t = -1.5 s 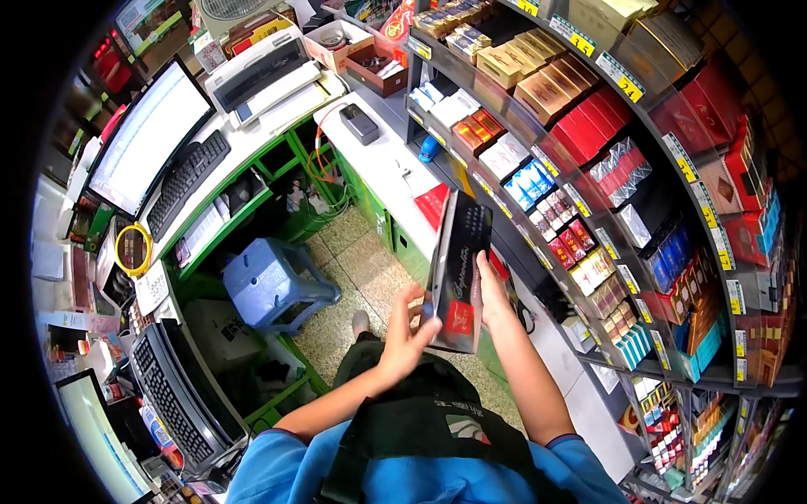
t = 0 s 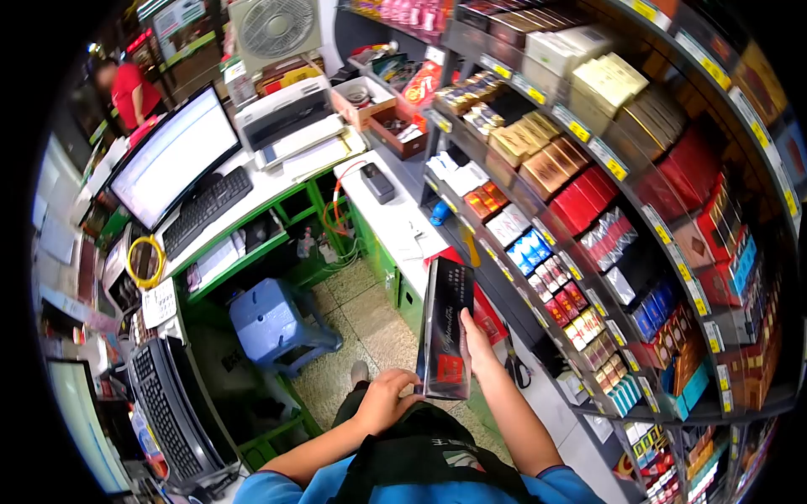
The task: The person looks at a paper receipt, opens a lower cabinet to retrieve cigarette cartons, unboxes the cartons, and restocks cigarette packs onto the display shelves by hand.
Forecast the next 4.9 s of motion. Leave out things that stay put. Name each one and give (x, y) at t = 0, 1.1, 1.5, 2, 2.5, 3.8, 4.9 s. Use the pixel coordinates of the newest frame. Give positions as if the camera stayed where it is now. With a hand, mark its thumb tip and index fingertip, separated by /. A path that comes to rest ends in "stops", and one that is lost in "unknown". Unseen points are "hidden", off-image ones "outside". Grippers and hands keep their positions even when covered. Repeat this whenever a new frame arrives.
black cigarette carton: (446, 328) (401, 327) (403, 301) (438, 278) (408, 287) (463, 286) hidden
left hand: (421, 399)/(417, 382) (405, 402)/(397, 396) (406, 380)/(399, 379) (432, 370)/(424, 367) (413, 353)/(400, 333) (328, 335)/(324, 337) (257, 314)/(258, 313)
right hand: (464, 310)/(448, 314) (421, 299)/(412, 304) (418, 278)/(414, 285) (459, 254)/(448, 265) (425, 284)/(406, 286) (472, 273)/(477, 264) (417, 114)/(438, 108)

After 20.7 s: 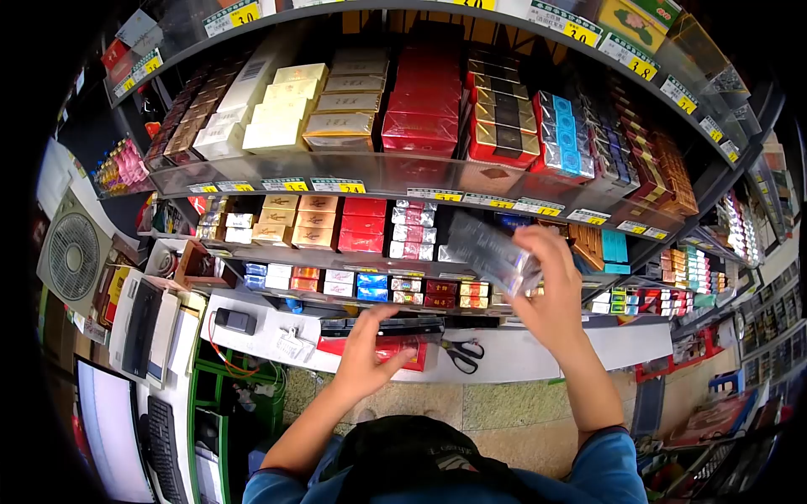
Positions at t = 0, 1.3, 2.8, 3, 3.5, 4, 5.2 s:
black cigarette carton: (382, 326) (384, 327) (373, 327) (377, 328) (378, 326) (384, 328) (410, 330)
small stack of black and silver cigarette packs: (492, 253) (466, 228) stops
small stack of black and silver cigarette packs: hidden (405, 330) (498, 213) (483, 207) (465, 205) stops
small stack of black and silver cigarette packs: (338, 325) (339, 324) (334, 324) (334, 324) (346, 326) (355, 328) (429, 276)
left hand: (413, 353)/(399, 315) (392, 336)/(392, 321) (402, 352)/(404, 334) (386, 364)/(385, 342) (354, 345)/(344, 323) (347, 343)/(344, 341) (399, 328)/(389, 278)
right hand: (507, 285)/(511, 244) (428, 347)/(424, 342) (485, 224)/(513, 203) (482, 208)/(497, 202) (458, 236)/(461, 217) (365, 338)/(361, 314) (465, 291)/(459, 251)

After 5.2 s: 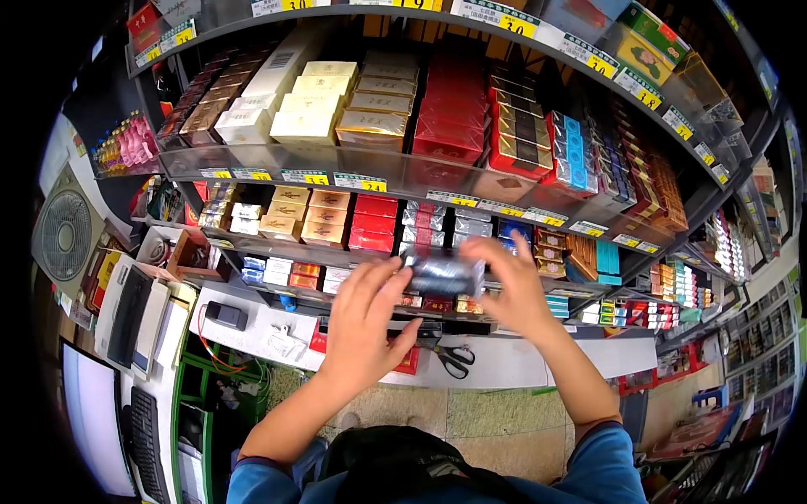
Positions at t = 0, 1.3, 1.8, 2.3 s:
black cigarette carton: (422, 326) (375, 330) (385, 324) (385, 324)
left hand: (410, 325)/(407, 275) (339, 346)/(333, 325) (335, 341)/(325, 315) (334, 374)/(321, 355)
right hand: (472, 292)/(470, 254) (385, 341)/(379, 337) (358, 328)/(353, 322) (355, 361)/(353, 359)

